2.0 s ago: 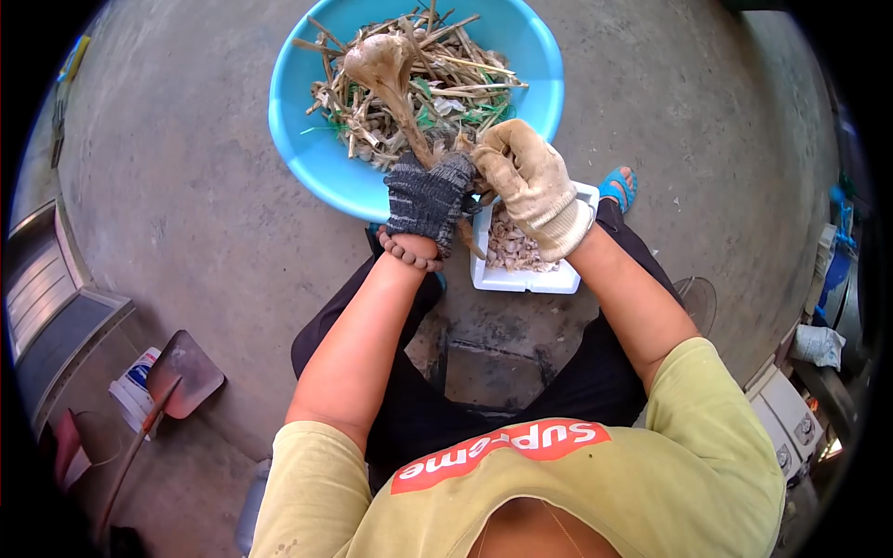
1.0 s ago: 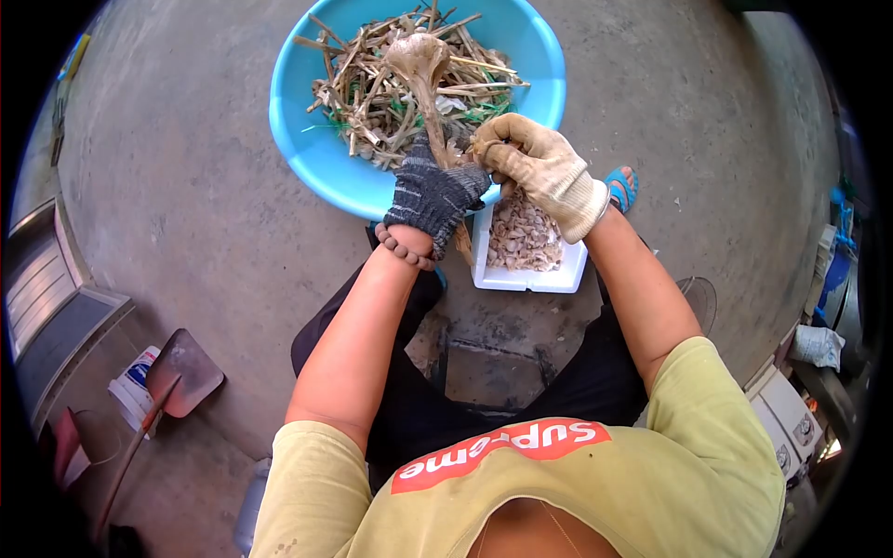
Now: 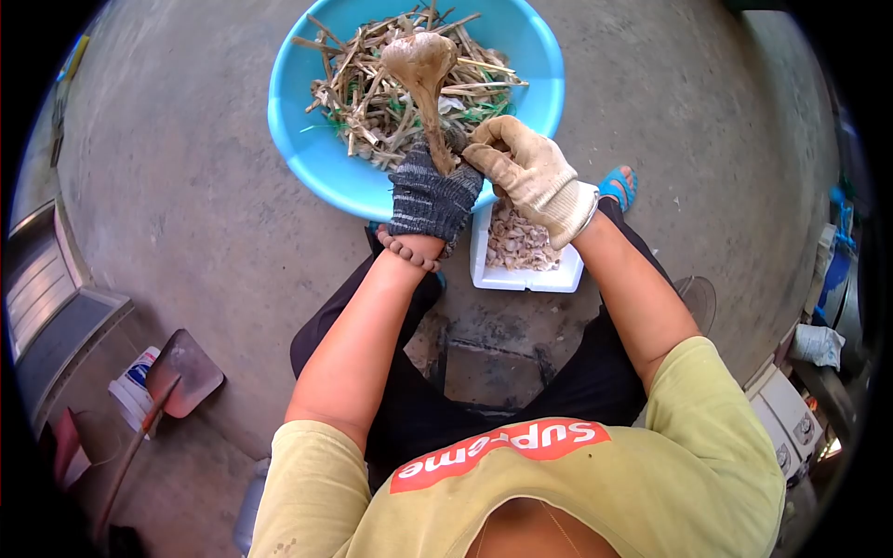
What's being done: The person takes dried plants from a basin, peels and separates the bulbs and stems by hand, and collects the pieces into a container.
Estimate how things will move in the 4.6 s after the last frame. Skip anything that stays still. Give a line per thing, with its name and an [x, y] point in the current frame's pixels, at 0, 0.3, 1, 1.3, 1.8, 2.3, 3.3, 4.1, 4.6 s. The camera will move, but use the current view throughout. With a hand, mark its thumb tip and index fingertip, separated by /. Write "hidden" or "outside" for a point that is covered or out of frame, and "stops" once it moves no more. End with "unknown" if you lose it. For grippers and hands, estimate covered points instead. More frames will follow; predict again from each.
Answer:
whole garlic bulb with dried stem: [420, 61] [385, 65] [397, 67] [416, 61] [451, 70] [445, 65] [454, 71] [436, 71] [430, 62]
left hand: [475, 165]/[458, 150] [468, 186]/[460, 163] [474, 174]/[463, 138] [492, 161]/[471, 134] [486, 168]/[464, 140] [485, 169]/[474, 145] [491, 170]/[480, 155] [487, 178]/[475, 157] [484, 176]/[475, 153]
right hand: [472, 151]/[477, 150] [501, 129]/[486, 140] [506, 141]/[502, 141] [497, 148]/[494, 150] [495, 135]/[495, 128] [488, 157]/[487, 139] [494, 160]/[490, 146] [501, 162]/[498, 155] [484, 147]/[485, 139]

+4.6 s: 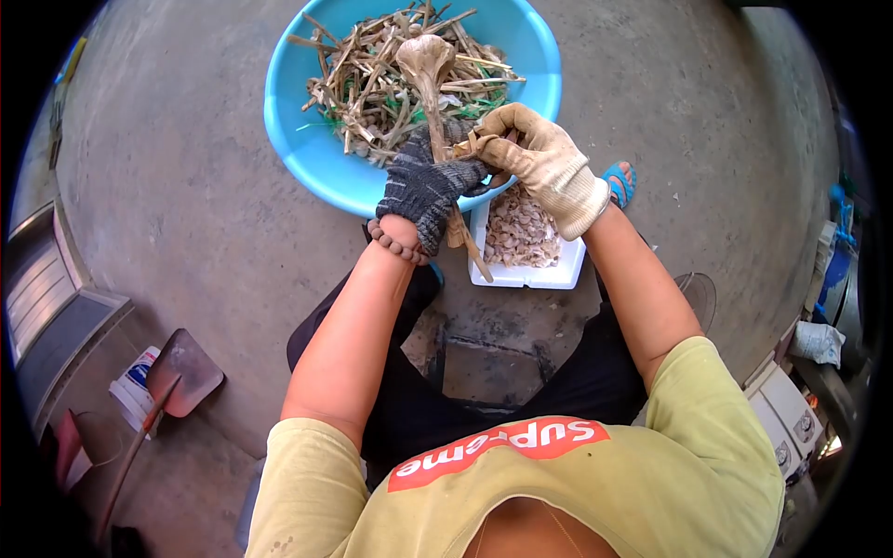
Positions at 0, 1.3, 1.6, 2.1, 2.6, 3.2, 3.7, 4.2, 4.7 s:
whole garlic bulb with dried stem: [424, 59] [433, 59] [426, 60] [414, 62] [401, 68] [408, 58] [418, 68] [417, 72] [377, 72]
partly split garlic bulb with stem: [466, 148] [473, 149] [468, 145] [473, 144] [461, 138] [464, 141] [460, 145] [464, 151] [426, 188]
left hand: [479, 172]/[470, 150] [487, 193]/[481, 167] [468, 181]/[483, 166] [477, 153]/[474, 141] [454, 144]/[453, 132] [448, 154]/[446, 147] [467, 160]/[456, 149] [468, 168]/[458, 156] [438, 139]/[434, 128]
right hand: [478, 143]/[479, 135] [483, 152]/[480, 145] [478, 147]/[473, 137] [502, 117]/[484, 117] [476, 153]/[475, 138] [466, 141]/[464, 128] [471, 134]/[464, 131] [472, 138]/[462, 143] [500, 199]/[495, 196]

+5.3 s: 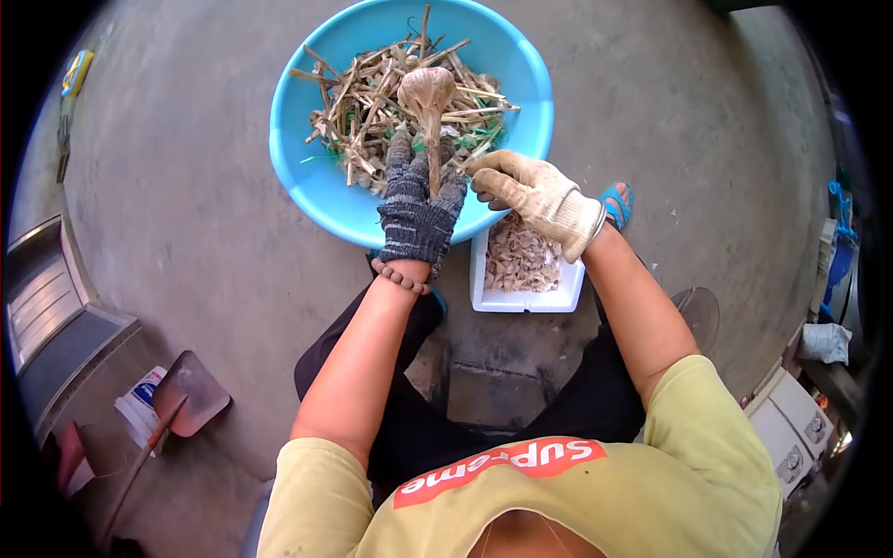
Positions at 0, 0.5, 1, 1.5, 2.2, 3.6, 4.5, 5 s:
whole garlic bulb with dried stem: [426, 92] [502, 132] [453, 172] [450, 196] [443, 206] [451, 195] [463, 190] [446, 192]
left hand: [460, 182]/[440, 150] [497, 219]/[484, 183] [465, 175]/[450, 145] [450, 204]/[448, 169] [463, 194]/[449, 177] [454, 194]/[450, 176] [487, 199]/[475, 186] [489, 215]/[466, 184]
right hand: [481, 177]/[476, 178] [492, 141]/[495, 121] [469, 178]/[454, 165] [447, 205]/[440, 195] [445, 218]/[433, 184] [469, 179]/[467, 177] [482, 160]/[480, 157] [462, 205]/[443, 185]

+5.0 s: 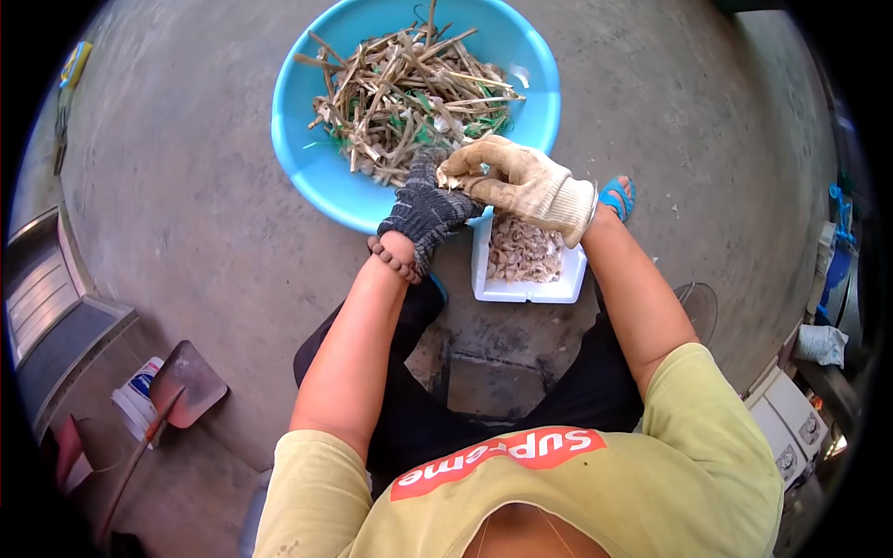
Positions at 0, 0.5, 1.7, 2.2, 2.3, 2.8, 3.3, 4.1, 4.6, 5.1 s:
whole garlic bulb with dried stem: [455, 179] [460, 178] [448, 161] [438, 153] [439, 153] [456, 171] [460, 165] [449, 155] [460, 169] [450, 164]
left hand: [498, 203]/[474, 171] [497, 212]/[479, 153] [462, 175]/[454, 153] [452, 176]/[446, 142] [451, 175]/[436, 142] [484, 198]/[462, 160] [484, 191]/[464, 146] [462, 182]/[438, 143] [477, 186]/[452, 146] [479, 186]/[444, 138]
right hand: [472, 191]/[452, 171] [470, 193]/[466, 167] [484, 142]/[468, 144] [484, 151]/[484, 143] [492, 142]/[491, 131] [465, 165]/[464, 161] [483, 140]/[473, 149] [514, 116]/[509, 119] [466, 174]/[471, 159] [467, 167]/[471, 159]

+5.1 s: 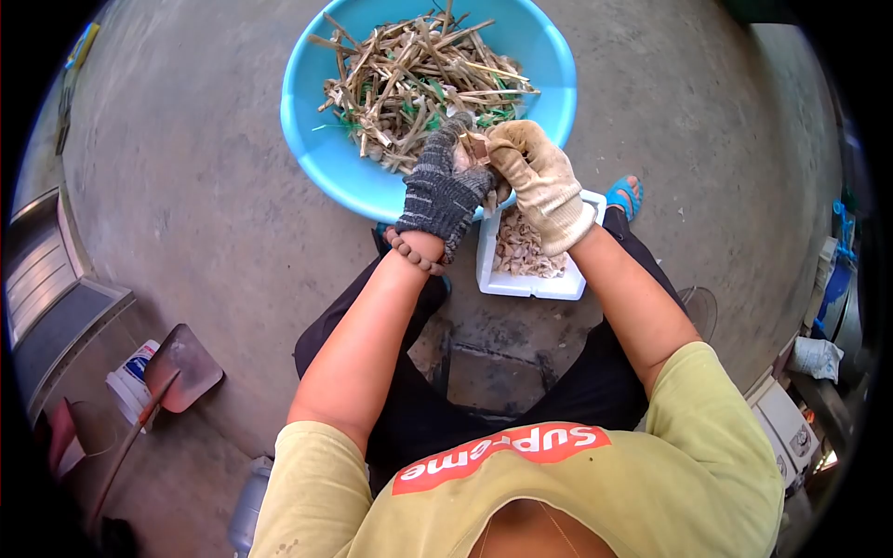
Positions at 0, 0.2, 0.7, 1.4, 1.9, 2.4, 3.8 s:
whole garlic bulb with dried stem: [469, 152] [455, 144] [455, 143] [468, 151] [470, 160] [482, 159] [489, 154]
left hand: [496, 176]/[462, 126] [484, 160]/[452, 123] [473, 172]/[477, 147] [491, 161]/[475, 136] [481, 164]/[468, 143] [485, 164]/[470, 149] [493, 166]/[485, 151]
right hand: [487, 155]/[491, 147] [494, 143]/[483, 140] [495, 149]/[478, 146] [505, 146]/[488, 150] [489, 161]/[486, 150] [497, 166]/[484, 141] [498, 157]/[485, 150]

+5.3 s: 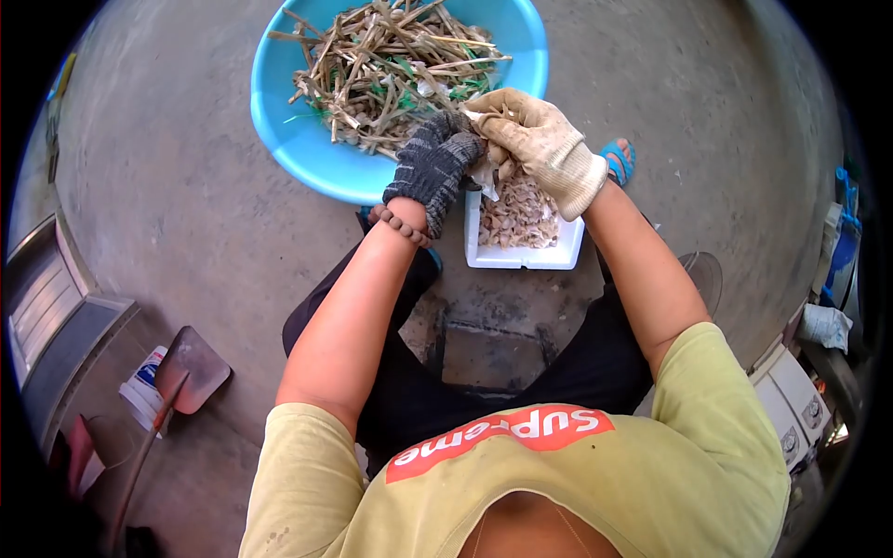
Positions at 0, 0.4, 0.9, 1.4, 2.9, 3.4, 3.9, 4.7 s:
left hand: [480, 153]/[481, 140] [526, 231]/[517, 199] [533, 194]/[531, 174] [557, 166]/[550, 146] [379, 434]/[356, 410] [401, 467]/[396, 449] [415, 476]/[403, 455] [407, 433]/[408, 418]
right hand: [484, 121]/[470, 116] [543, 214]/[543, 197] [590, 178]/[585, 162] [597, 156]/[589, 144] [638, 288]/[632, 262] [658, 284]/[663, 257] [654, 278]/[659, 252] [646, 274]/[651, 248]

